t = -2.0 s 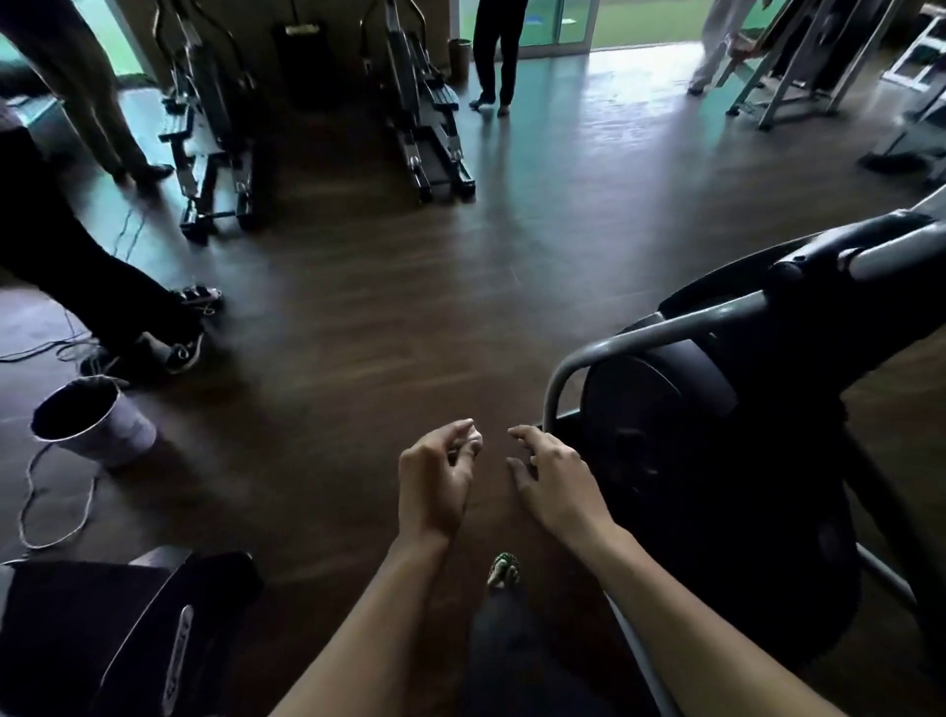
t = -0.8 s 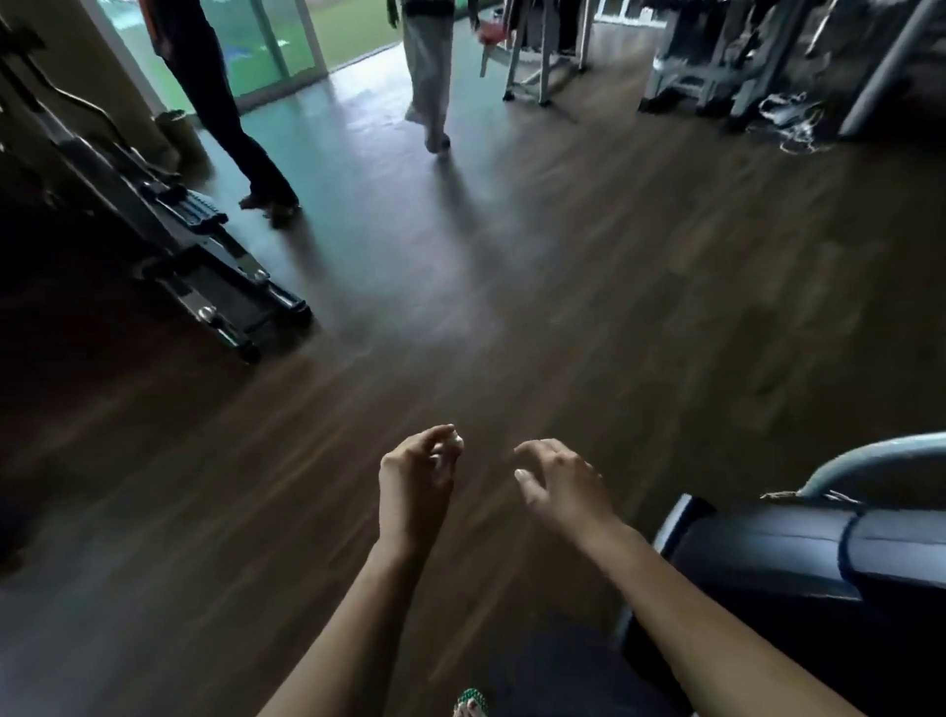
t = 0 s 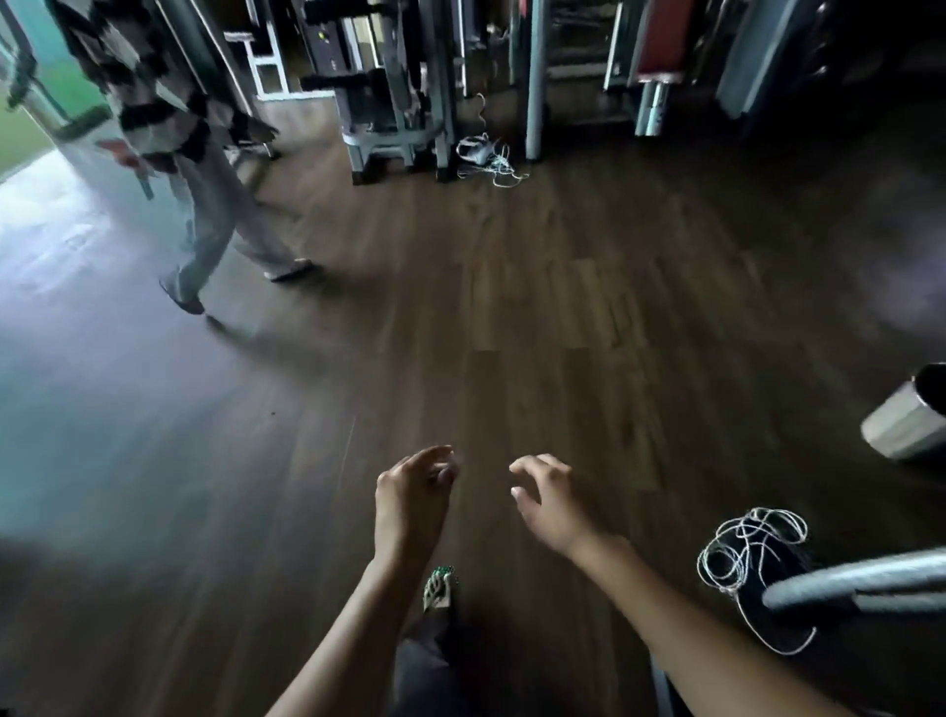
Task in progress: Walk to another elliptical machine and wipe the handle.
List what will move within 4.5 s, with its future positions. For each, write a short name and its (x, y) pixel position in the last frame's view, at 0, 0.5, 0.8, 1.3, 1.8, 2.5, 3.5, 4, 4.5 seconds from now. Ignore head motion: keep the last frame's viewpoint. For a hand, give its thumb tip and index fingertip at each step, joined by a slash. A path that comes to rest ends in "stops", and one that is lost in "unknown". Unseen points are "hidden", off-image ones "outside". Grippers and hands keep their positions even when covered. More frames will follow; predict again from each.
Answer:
crumpled white wet wipe: (446, 464) (566, 272) (672, 216) (834, 145) outside outside hidden hidden hidden
left hand: (454, 472)/(456, 453) (571, 277)/(575, 269) (667, 223)/(675, 213) (836, 149)/(842, 145) outside outside unknown
right hand: (511, 495)/(508, 485) (596, 311)/(603, 308) (695, 255)/(700, 254) (838, 188)/(847, 189) outside outside unknown

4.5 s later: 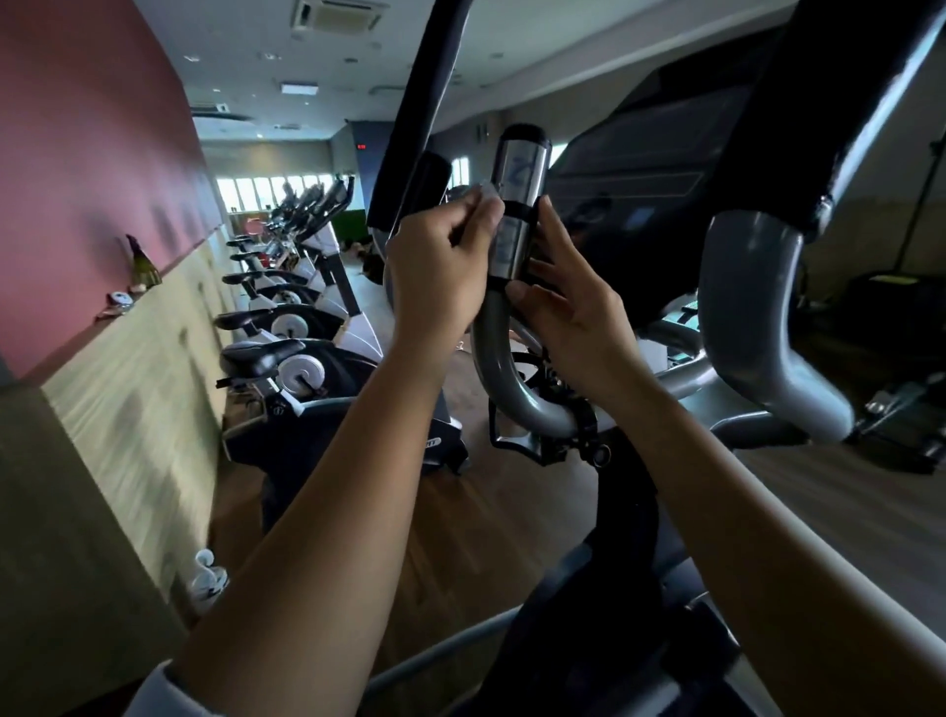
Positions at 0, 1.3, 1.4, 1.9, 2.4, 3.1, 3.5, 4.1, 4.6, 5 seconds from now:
crumpled white wet wipe: (485, 200) (502, 237) (505, 214) (505, 206) (506, 161) (512, 140) (518, 132) (505, 207) (512, 177) (525, 159)
left hand: (493, 193)/(474, 182) (517, 248)/(477, 210) (524, 221)/(481, 186) (526, 216)/(482, 175) (528, 163)/(491, 141) (543, 143)/(496, 119) (532, 136)/(497, 106) (510, 231)/(504, 191) (514, 201)/(511, 161) (515, 175)/(518, 137)
right hand: (510, 288)/(548, 203) (523, 279)/(545, 196) (524, 277)/(544, 195) (528, 277)/(540, 193) (531, 240)/(551, 167) (530, 243)/(550, 167) (525, 244)/(548, 172) (526, 249)/(548, 179) (524, 254)/(547, 181) (520, 259)/(544, 185)

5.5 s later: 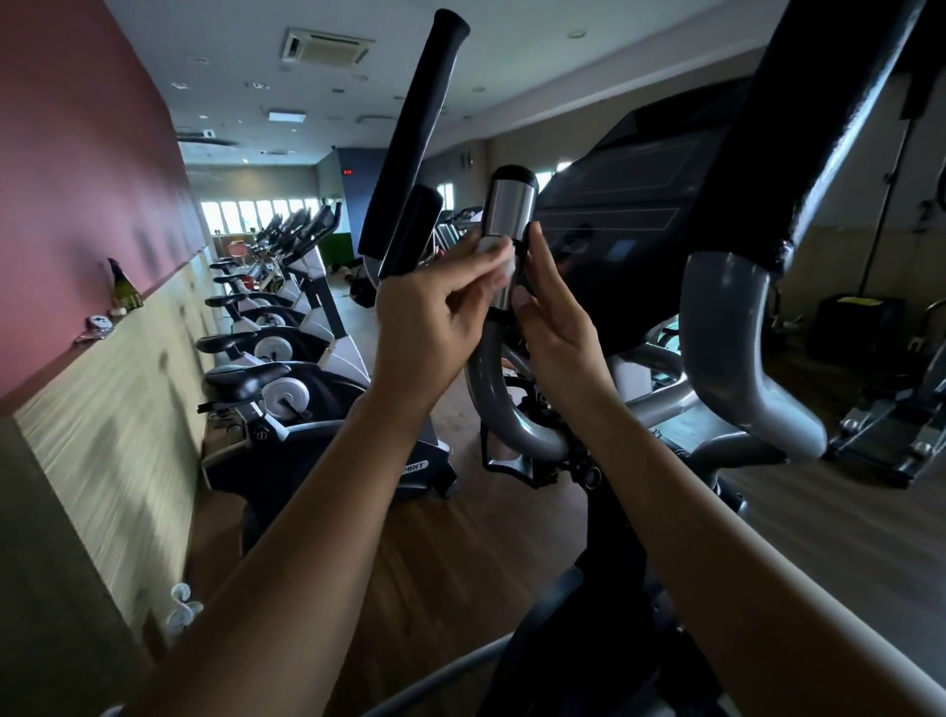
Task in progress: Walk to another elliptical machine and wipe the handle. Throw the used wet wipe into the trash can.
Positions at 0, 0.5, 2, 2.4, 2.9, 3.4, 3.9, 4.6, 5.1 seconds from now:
crumpled white wet wipe: (497, 253) (494, 248) (455, 323) (409, 490) outside outside hidden hidden hidden
left hand: (503, 270)/(497, 238) (502, 260)/(490, 227) (466, 328)/(451, 299) (427, 491)/(412, 465) outside outside unknown
right hand: (514, 298)/(531, 236) (512, 300)/(530, 231) (514, 364)/(520, 301) (485, 539)/(470, 497) outside outside unknown

